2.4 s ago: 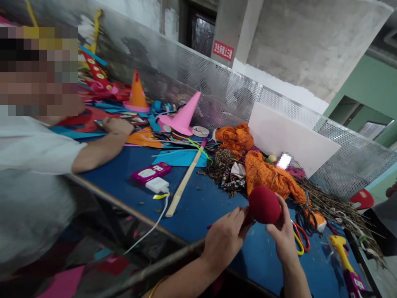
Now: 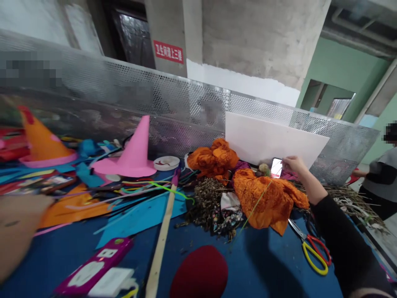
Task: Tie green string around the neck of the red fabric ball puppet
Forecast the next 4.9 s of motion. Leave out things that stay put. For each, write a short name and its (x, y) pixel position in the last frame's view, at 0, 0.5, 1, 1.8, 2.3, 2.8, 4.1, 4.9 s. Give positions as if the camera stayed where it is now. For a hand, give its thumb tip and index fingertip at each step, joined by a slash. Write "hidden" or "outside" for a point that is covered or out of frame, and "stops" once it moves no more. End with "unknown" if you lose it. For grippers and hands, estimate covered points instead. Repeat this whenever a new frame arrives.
red fabric ball puppet on a stick: hidden hidden hidden (268, 241) (274, 257) (261, 253) (263, 266) (261, 258)
thin green string: (259, 201) (262, 213) (265, 227) (282, 260) (293, 279) (281, 283) hidden (275, 291)

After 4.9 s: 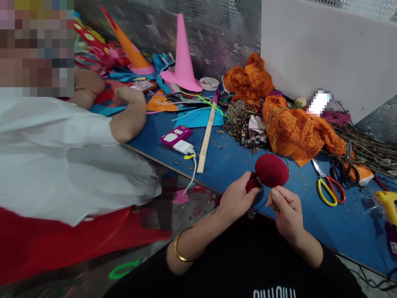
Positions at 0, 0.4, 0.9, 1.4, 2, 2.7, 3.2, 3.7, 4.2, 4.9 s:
red fabric ball puppet on a stick: (271, 171) (266, 171) (278, 200) (269, 175) (274, 173) (267, 171) (273, 193) (272, 183) (264, 166) (266, 170)
thin green string: (273, 190) (287, 174) (265, 181) (268, 185) (272, 189) (275, 191) (275, 155) (276, 149) (275, 183) (267, 190)
left hand: (259, 187)/(259, 179) (254, 184)/(253, 177) (260, 205)/(262, 200) (255, 190)/(256, 180) (262, 189)/(262, 183) (256, 184)/(255, 177) (260, 200)/(260, 197) (256, 197)/(257, 185) (258, 183)/(258, 175) (257, 184)/(256, 177)
right hand: (272, 192)/(268, 208) (271, 200)/(265, 214) (262, 174)/(267, 184) unknown

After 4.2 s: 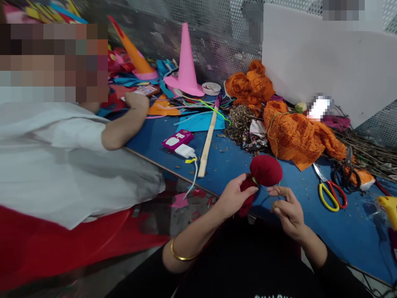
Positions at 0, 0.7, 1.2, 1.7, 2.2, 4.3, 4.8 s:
red fabric ball puppet on a stick: (265, 171) (267, 174) (266, 176) (283, 210) (269, 179) (262, 173) (268, 175)
thin green string: (277, 188) (268, 194) (282, 186) (264, 181) (273, 150) hidden (280, 148)
left hand: (259, 187)/(259, 179) (258, 189)/(258, 181) (257, 190)/(257, 183) (260, 219)/(266, 209) (258, 195)/(260, 182) (254, 190)/(254, 178) (261, 192)/(263, 182)
right hand: (276, 207)/(271, 214) (267, 196)/(266, 214) (277, 218)/(274, 226) (261, 169)/(268, 178) (269, 192)/(269, 198) unknown

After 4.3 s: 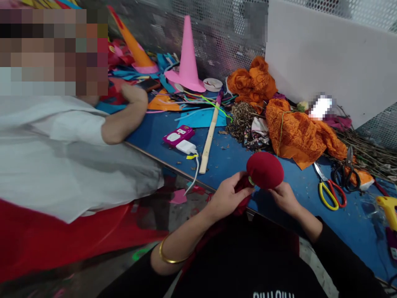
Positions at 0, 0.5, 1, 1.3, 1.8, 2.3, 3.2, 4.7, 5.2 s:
red fabric ball puppet on a stick: (264, 171) (269, 173) (267, 174) (269, 176) (280, 202) (275, 176) (271, 171) (274, 178) (269, 168)
thin green string: hidden (283, 147) (282, 148) (283, 157) (264, 163) (272, 159) (289, 151) (286, 147) (289, 149)
left hand: (255, 187)/(256, 176) (262, 190)/(264, 180) (258, 188)/(257, 183) (259, 190)/(257, 185) (259, 209)/(262, 202) (264, 191)/(266, 183) (262, 186)/(260, 181) (263, 193)/(264, 184) (266, 184)/(265, 174)

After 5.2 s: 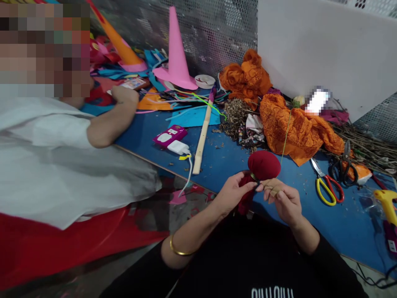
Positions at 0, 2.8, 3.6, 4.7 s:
red fabric ball puppet on a stick: (264, 166) (272, 170) stops
thin green string: (285, 146) (268, 143) stops
yellow hot glue gun: (386, 203) hidden (278, 213) (281, 214)
left hand: (261, 183)/(260, 172) (265, 191)/(264, 179) stops

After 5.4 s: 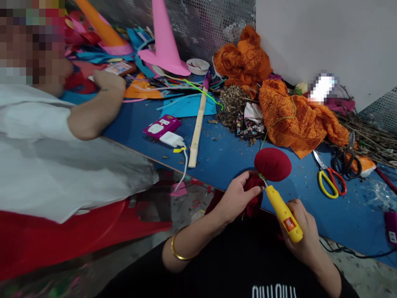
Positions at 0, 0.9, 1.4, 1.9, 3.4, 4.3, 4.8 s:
red fabric ball puppet on a stick: (272, 166) (270, 165) (269, 163) (265, 163) (250, 156) (265, 170) (273, 196)
thin green string: (266, 135) (266, 135) (266, 135) (266, 135) (277, 147) (280, 149) (270, 150)
yellow hot glue gun: (283, 213) (281, 210) (291, 216) (383, 185) (390, 191) stops
left hand: (265, 188)/(265, 175) (264, 187)/(263, 174) (264, 186)/(261, 173) (262, 185)/(257, 171) (244, 184)/(246, 171) (252, 188)/(255, 186) (248, 207)/(256, 199)
right hand: (283, 217)/(282, 215) (280, 218)/(277, 209) (286, 223)/(285, 215) (369, 190)/(372, 185) (262, 187)/(260, 199) (272, 180)/(265, 196) (251, 165)/(252, 176)

